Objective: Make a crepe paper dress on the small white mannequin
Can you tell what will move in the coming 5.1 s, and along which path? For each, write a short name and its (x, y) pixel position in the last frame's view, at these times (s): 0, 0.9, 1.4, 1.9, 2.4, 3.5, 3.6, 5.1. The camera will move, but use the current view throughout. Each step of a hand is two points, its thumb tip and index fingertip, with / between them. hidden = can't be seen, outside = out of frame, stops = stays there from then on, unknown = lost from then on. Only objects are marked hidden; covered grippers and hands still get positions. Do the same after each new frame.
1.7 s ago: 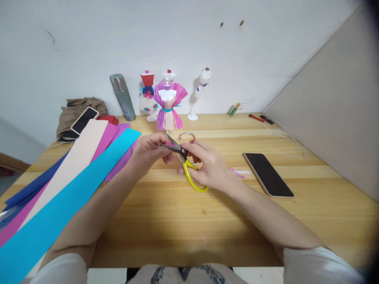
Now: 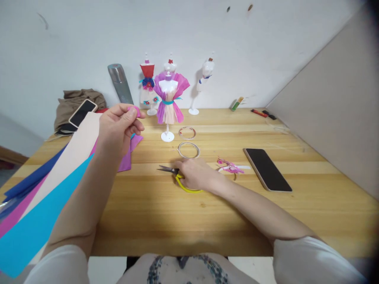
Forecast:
small piece of pink crepe paper: (137, 112) (159, 127) (162, 129) (164, 132) (169, 135) (184, 147) (182, 148) (181, 144)
left hand: (141, 105)/(136, 113) (166, 127)/(160, 130) (169, 129)/(163, 132) (172, 131)/(165, 134) (175, 134)/(168, 137) (190, 149)/(183, 151) (189, 147)/(182, 152) (186, 143)/(179, 147)
right hand: (180, 175)/(176, 171) (173, 170)/(169, 172) (176, 164)/(175, 167) unknown

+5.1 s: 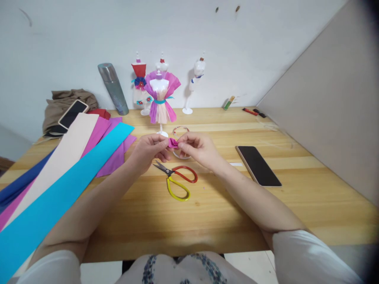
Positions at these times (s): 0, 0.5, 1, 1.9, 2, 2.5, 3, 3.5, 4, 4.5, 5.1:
scissors with yellow and red handles: (172, 176) (172, 176) (172, 176) (172, 176) (172, 176) (172, 178) (166, 172) (175, 150) (171, 149) (169, 151) (168, 153)
small piece of pink crepe paper: (173, 144) (176, 146) (177, 145) (172, 146) (168, 144) (168, 140) (151, 142) (153, 134) (152, 127) (155, 130) (158, 133)
left hand: (178, 142)/(171, 147) (180, 144)/(171, 149) (182, 146)/(174, 150) (179, 149)/(174, 150) (174, 146)/(172, 147) (173, 143)/(171, 145) (158, 141)/(155, 146) (159, 138)/(155, 141) (157, 128)/(155, 133) (159, 130)/(158, 137) (161, 135)/(160, 141)
right hand: (174, 145)/(177, 148) (171, 151)/(171, 144) (176, 145)/(178, 148) (173, 143)/(178, 147) (173, 147)/(179, 152) (176, 182)/(166, 170) (159, 174)/(157, 170) (188, 162)/(167, 149) (177, 161)/(160, 146) (170, 161)/(158, 143) (166, 162)/(159, 146)

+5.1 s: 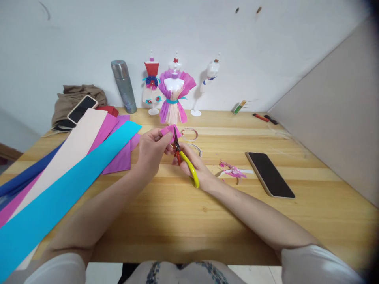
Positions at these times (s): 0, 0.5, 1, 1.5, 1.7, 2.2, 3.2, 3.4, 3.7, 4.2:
left hand: (173, 136)/(172, 141) (174, 136)/(172, 139) (174, 137)/(172, 136) (172, 137)/(169, 125) (172, 136)/(169, 124) (172, 137)/(169, 123) (170, 132)/(165, 122) stops
right hand: (179, 164)/(169, 147) (177, 163)/(169, 148) (178, 159)/(171, 149) stops

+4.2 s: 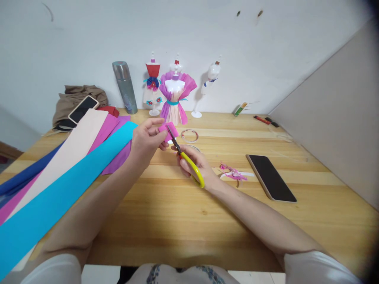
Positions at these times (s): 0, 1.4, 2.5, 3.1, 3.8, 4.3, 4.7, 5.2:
left hand: (169, 133)/(165, 122) (172, 135)/(169, 126) (174, 133)/(171, 134) (173, 134)/(170, 138) (174, 135)/(169, 139) (172, 134)/(168, 139) (173, 134)/(171, 139) (175, 138)/(174, 139)

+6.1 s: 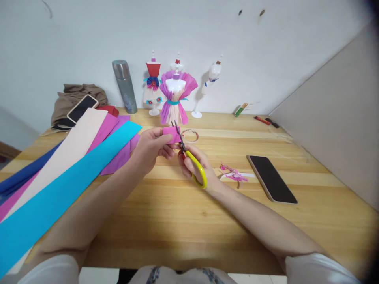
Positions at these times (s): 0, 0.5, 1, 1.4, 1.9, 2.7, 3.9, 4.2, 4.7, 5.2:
small piece of pink crepe paper: (171, 136) (171, 135) (170, 134) (169, 133) (168, 133) (166, 133) (162, 131) (162, 131) stops
left hand: (177, 138)/(174, 140) (176, 136)/(174, 140) (174, 133)/(171, 140) (174, 132)/(168, 139) (175, 130)/(167, 138) (172, 129)/(166, 137) (168, 123)/(161, 134) (169, 124)/(161, 134) (170, 130)/(165, 136) (166, 132)/(160, 138)
right hand: (182, 158)/(172, 150) (182, 159)/(171, 150) (182, 160)/(173, 151) (182, 160)/(172, 152) (182, 161)/(171, 151) (181, 161)/(171, 152) (178, 164)/(171, 155) stops

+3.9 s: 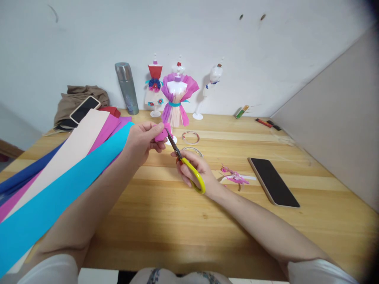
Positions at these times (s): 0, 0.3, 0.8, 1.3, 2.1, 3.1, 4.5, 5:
left hand: (169, 125)/(162, 135) (170, 125)/(162, 135) (171, 132)/(166, 137) (167, 133)/(162, 140) (167, 132)/(161, 138) (168, 138)/(159, 143) stops

